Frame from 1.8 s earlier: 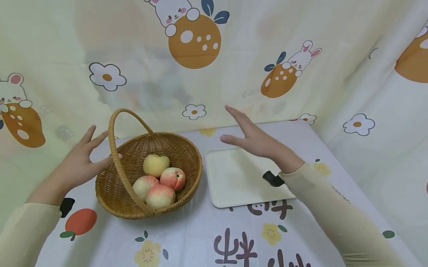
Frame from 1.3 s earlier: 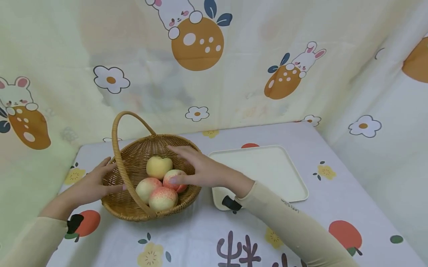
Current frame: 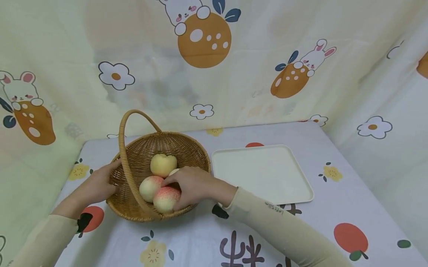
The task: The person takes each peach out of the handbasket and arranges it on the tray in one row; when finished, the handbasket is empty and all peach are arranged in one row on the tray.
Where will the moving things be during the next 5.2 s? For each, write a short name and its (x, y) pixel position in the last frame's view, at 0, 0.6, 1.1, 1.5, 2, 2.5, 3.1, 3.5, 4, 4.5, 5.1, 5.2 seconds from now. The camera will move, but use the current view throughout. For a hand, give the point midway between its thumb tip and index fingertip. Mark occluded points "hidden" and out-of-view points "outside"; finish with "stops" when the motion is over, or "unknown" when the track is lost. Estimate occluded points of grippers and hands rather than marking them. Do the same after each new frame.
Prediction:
pale green and pink peach: (167, 200) (167, 200) (178, 167) (214, 145) (227, 163) (228, 171) (225, 171) (222, 168) stops
red peach: (175, 174) (175, 174) (175, 174) (175, 174) (175, 174) (175, 174) (175, 174) (175, 174) (175, 174) (175, 183) (171, 189) (171, 187)
right hand: (176, 196) (177, 196) (187, 164) (223, 141) (233, 162) (231, 170) (227, 164) (206, 134) (175, 159) (178, 182) stops

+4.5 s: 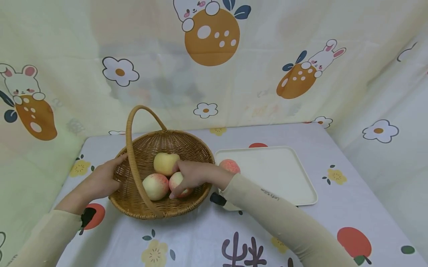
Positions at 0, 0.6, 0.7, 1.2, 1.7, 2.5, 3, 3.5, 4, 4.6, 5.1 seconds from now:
red peach: (180, 184) (176, 189) (175, 188) (183, 158) (229, 138) (251, 166) (257, 169) (251, 170) stops
right hand: (181, 181) (180, 186) (179, 184) (186, 156) (229, 138) (253, 167) (259, 167) (257, 169) (232, 142) (180, 141) (167, 158)

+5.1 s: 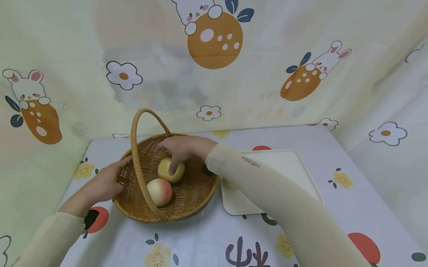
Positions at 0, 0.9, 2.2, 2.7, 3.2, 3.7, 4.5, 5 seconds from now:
yellow peach: (171, 170) (168, 168) (263, 155) (283, 166) (279, 174) (279, 175) stops
right hand: (171, 162) (177, 167) (267, 154) (286, 163) (283, 170) (281, 172) (184, 143) (159, 165)

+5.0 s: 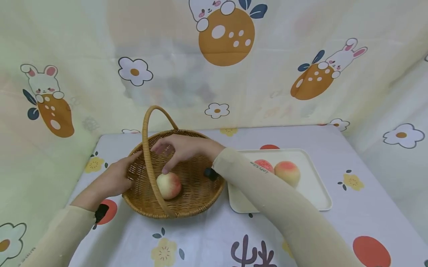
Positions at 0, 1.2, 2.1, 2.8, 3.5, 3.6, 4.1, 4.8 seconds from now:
cream and pink peach: (169, 185) (169, 184) (180, 149) (223, 120) (279, 128) (288, 132) (312, 151) (310, 174)
right hand: (167, 161) (174, 179) (186, 151) (229, 118) (281, 123) (289, 126) (311, 147) (308, 171)

